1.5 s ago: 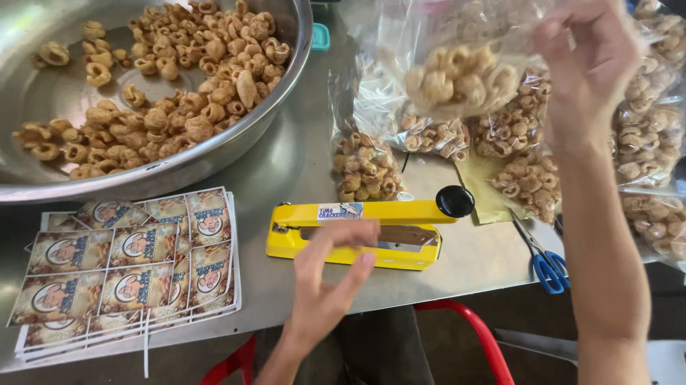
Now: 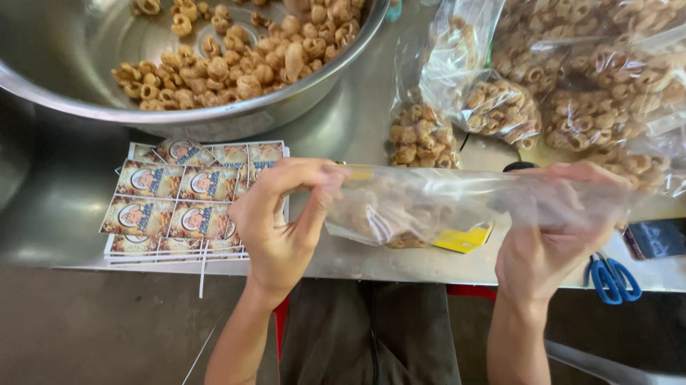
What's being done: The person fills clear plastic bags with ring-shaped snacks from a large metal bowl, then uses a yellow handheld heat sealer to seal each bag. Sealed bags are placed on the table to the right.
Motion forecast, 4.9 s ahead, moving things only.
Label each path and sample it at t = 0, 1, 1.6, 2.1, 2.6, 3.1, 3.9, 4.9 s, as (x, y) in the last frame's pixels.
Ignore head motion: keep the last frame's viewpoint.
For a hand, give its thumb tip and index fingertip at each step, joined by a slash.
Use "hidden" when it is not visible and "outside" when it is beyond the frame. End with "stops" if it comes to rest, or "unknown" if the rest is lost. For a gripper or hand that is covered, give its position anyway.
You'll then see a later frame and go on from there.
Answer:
clear plastic bag of ring snacks: (402, 212) (400, 232) (404, 238) (395, 244) (397, 251) (398, 284) (389, 274) (390, 275)
yellow heat sealer: (434, 214) (434, 214) (434, 214) (434, 214) (434, 214) (434, 214) (437, 193) (408, 197)
left hand: (336, 177)/(320, 167) (356, 208)/(359, 181) (361, 213)/(362, 207) (352, 211)/(344, 202) (371, 225)/(372, 207) (380, 221)/(383, 231) (360, 213)/(361, 222) (362, 228)/(364, 241)
right hand: (526, 183)/(548, 183) (466, 239)/(474, 215) (472, 253)/(503, 236) (455, 263)/(478, 247) (488, 251)/(475, 250) (477, 234)/(465, 236) (437, 178)/(451, 195) (431, 205)/(427, 200)

